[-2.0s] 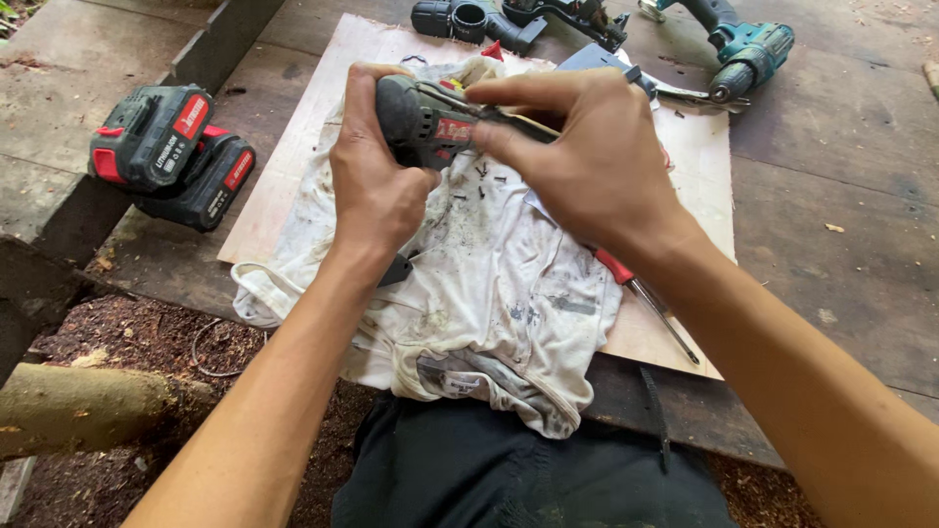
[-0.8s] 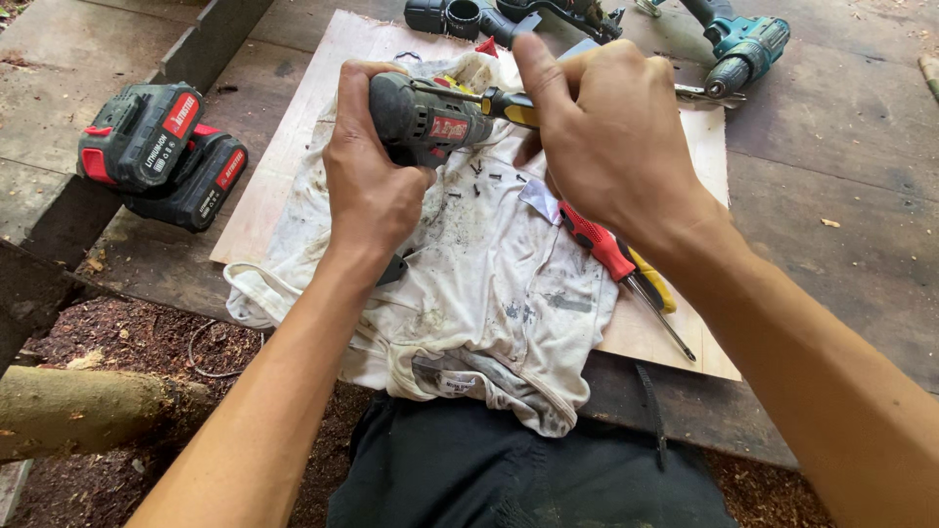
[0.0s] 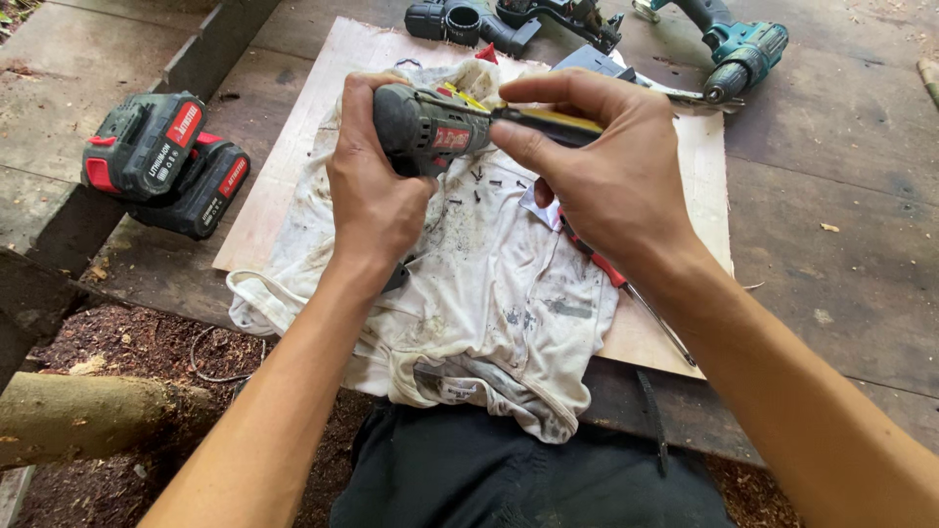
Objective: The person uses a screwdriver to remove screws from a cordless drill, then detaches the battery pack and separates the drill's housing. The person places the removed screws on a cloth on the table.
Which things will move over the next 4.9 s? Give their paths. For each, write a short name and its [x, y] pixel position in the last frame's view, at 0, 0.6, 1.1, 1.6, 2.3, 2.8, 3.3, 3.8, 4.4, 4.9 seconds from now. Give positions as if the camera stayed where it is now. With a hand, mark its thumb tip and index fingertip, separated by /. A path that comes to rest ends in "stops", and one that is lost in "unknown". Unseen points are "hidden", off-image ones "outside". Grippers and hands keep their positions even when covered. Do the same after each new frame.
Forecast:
dark grey cordless drill with red label: [425, 132] [423, 130] [425, 135] [426, 136] [426, 136] [421, 138] [415, 143] [418, 144] [422, 146] [396, 153]
yellow and black screwdriver: [522, 119] [509, 123] [512, 132] [503, 125] [517, 128] [500, 104] [465, 105] [481, 129] [518, 177] [509, 172]
left hand: [426, 167]/[402, 86] [429, 163]/[398, 90] [425, 165]/[399, 90] [435, 163]/[404, 90] [431, 172]/[405, 95] [433, 172]/[402, 96] [438, 161]/[410, 104] [449, 156]/[409, 108] [437, 200]/[417, 172] [406, 202]/[407, 178]
right hand: [498, 129]/[499, 101] [525, 95]/[501, 118] [518, 92]/[504, 120] [503, 104]/[507, 101] [499, 153]/[501, 98] [463, 115]/[478, 120] [436, 105]/[446, 101] [458, 136]/[476, 128] [498, 177]/[507, 170] [489, 178]/[495, 140]

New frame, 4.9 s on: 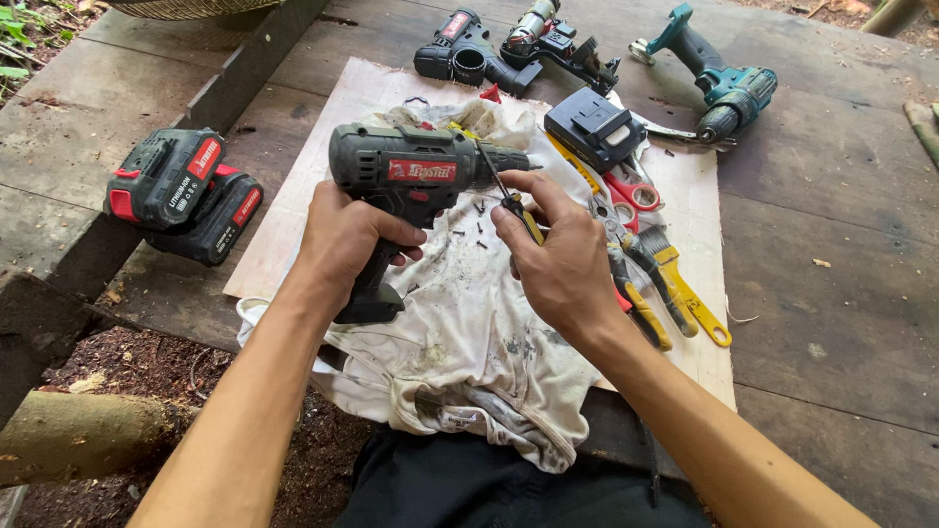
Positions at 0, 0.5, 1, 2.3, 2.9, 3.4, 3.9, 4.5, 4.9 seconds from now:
yellow and black screwdriver: [514, 208] [518, 207] [522, 204] [524, 209] [511, 203] [512, 217] [504, 218] [504, 215] [516, 228]
left hand: [415, 234]/[416, 211] [420, 234]/[421, 212] [417, 215]/[440, 205] [426, 223]/[427, 213] [416, 232]/[413, 215] [416, 239]/[413, 209] [414, 247]/[404, 232] [414, 245]/[399, 235] [415, 249]/[408, 232]
right hand: [495, 214]/[500, 178] [495, 212]/[503, 176] [501, 214]/[506, 176] [510, 219]/[508, 194] [515, 213]/[500, 192] [517, 195]/[491, 205] [502, 202]/[474, 185] [496, 225]/[487, 188] [509, 203]/[481, 181]

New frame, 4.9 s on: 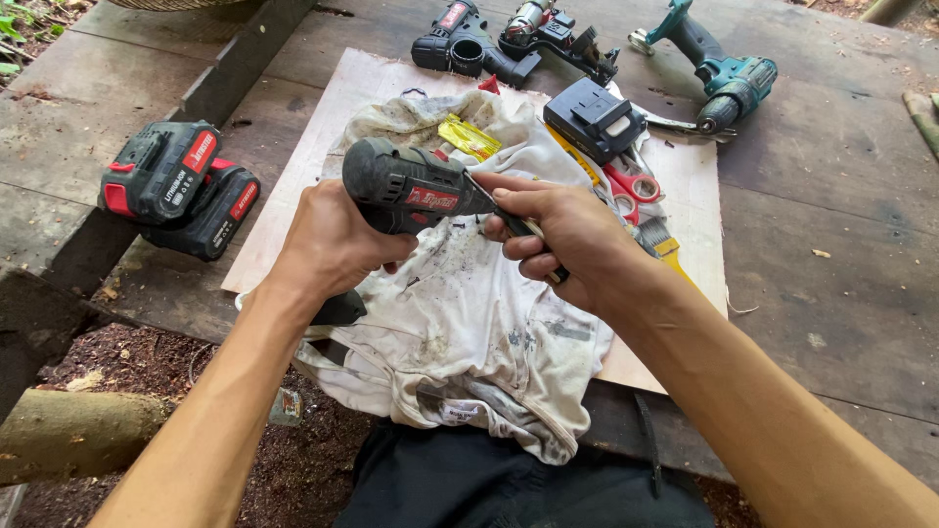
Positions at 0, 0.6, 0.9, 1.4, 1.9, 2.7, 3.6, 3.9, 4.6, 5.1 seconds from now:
yellow and black screwdriver: [511, 221] [503, 210] [513, 213] [491, 202] [516, 221] [483, 198] [526, 210] [493, 199] [502, 212] [496, 206]
left hand: [410, 244]/[402, 227] [409, 241]/[404, 215] [422, 233]/[408, 215] [420, 224]/[410, 201] [413, 236]/[404, 212] [413, 229]/[406, 195] [409, 233]/[402, 207] [412, 234]/[410, 195] [408, 237]/[400, 208] [406, 233]/[400, 216]
right hand: [504, 196]/[475, 174] [479, 209]/[471, 171] [506, 187]/[482, 194] [493, 206]/[482, 180] [503, 192]/[480, 189] [498, 208]/[496, 185] [522, 187]/[506, 186] [509, 205]/[512, 186] [510, 214]/[513, 180] [506, 216]/[501, 189]

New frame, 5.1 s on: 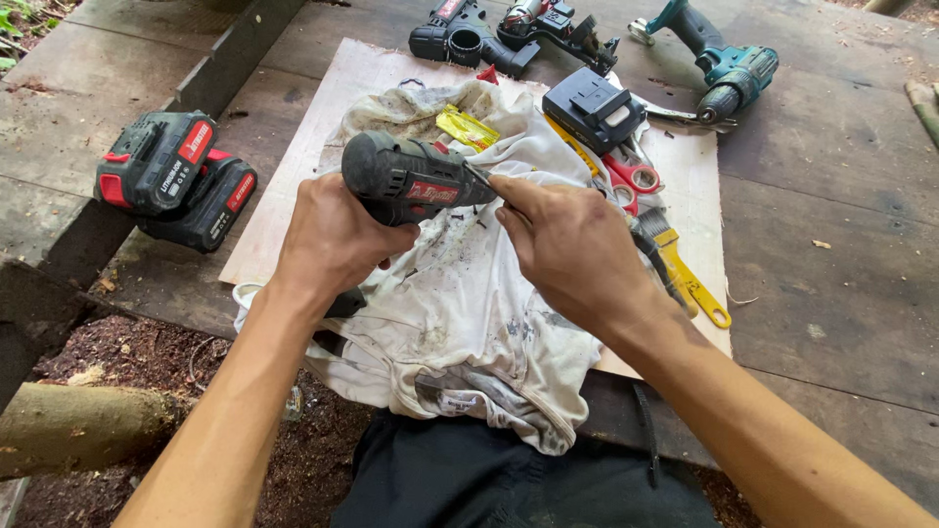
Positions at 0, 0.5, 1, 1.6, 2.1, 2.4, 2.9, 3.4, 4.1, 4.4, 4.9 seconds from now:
yellow and black screwdriver: [499, 195] [518, 198] [506, 195] [520, 205] [528, 196] [533, 199] [527, 208] [528, 207] [499, 163] stops
right hand: [509, 205]/[504, 179] [518, 207]/[508, 183] [506, 194]/[493, 179] [516, 216]/[503, 185] [517, 209]/[518, 186] [508, 201]/[518, 164] [506, 215]/[516, 187] [505, 213]/[511, 172] [474, 152]/[485, 160] [472, 153]/[488, 167] [476, 163]/[493, 177]

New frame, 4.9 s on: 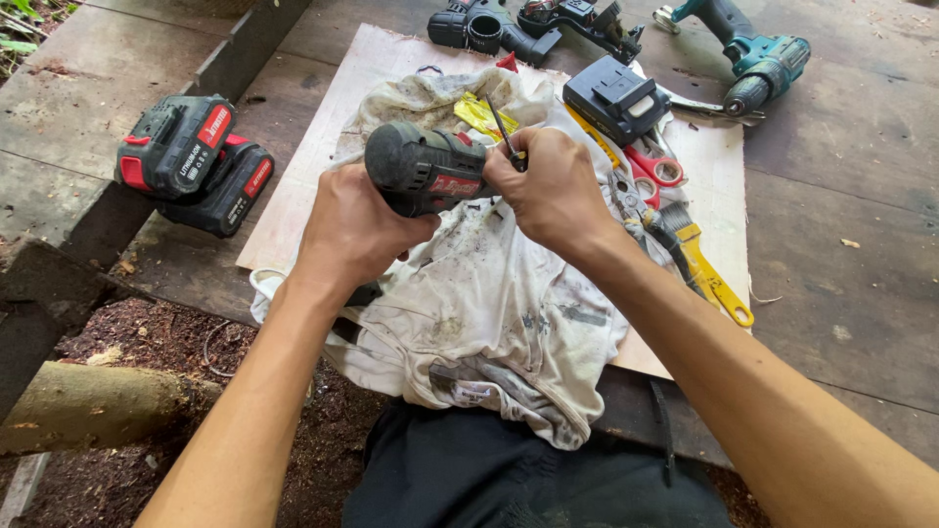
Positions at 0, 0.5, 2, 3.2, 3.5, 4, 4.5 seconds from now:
dark grey cordless drill with red label: [424, 177] [421, 170] [384, 180] [330, 189] [331, 184] [350, 168] [427, 176]
yellow and black screwdriver: [518, 158] [535, 194] [501, 229] [529, 255] stops
left hand: [432, 215]/[420, 190] [429, 213]/[418, 199] [363, 148]/[412, 167] [304, 165]/[351, 177] [304, 159]/[351, 170] [319, 132]/[376, 145] [418, 155]/[455, 178]
right hand: [488, 154]/[505, 169] [509, 185]/[518, 199] [495, 228]/[498, 221] [432, 269]/[436, 254] [397, 289]/[397, 276] [393, 307]/[391, 286] [524, 233]/[549, 215]

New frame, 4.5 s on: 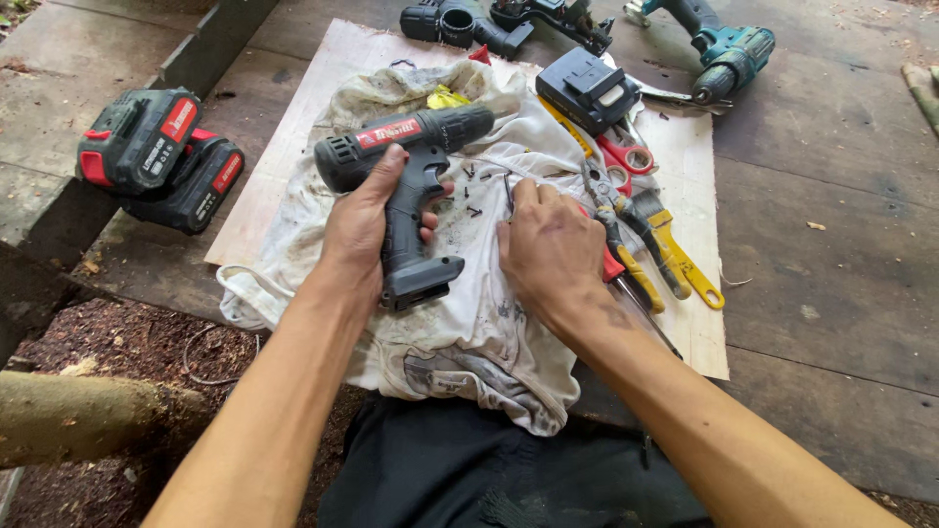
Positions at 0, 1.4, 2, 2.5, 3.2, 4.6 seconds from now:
dark grey cordless drill with red label: [403, 169] [442, 172] stops
left hand: [394, 147]/[432, 171] [398, 151]/[456, 152] [452, 232]/[419, 159] [447, 260]/[408, 174] [458, 253]/[420, 161] [413, 240]/[415, 181]
right hand: [502, 224]/[526, 205] [478, 180]/[469, 143] [461, 195]/[448, 176] [455, 220]/[446, 198] [436, 221]/[417, 197] [440, 206]/[425, 186]

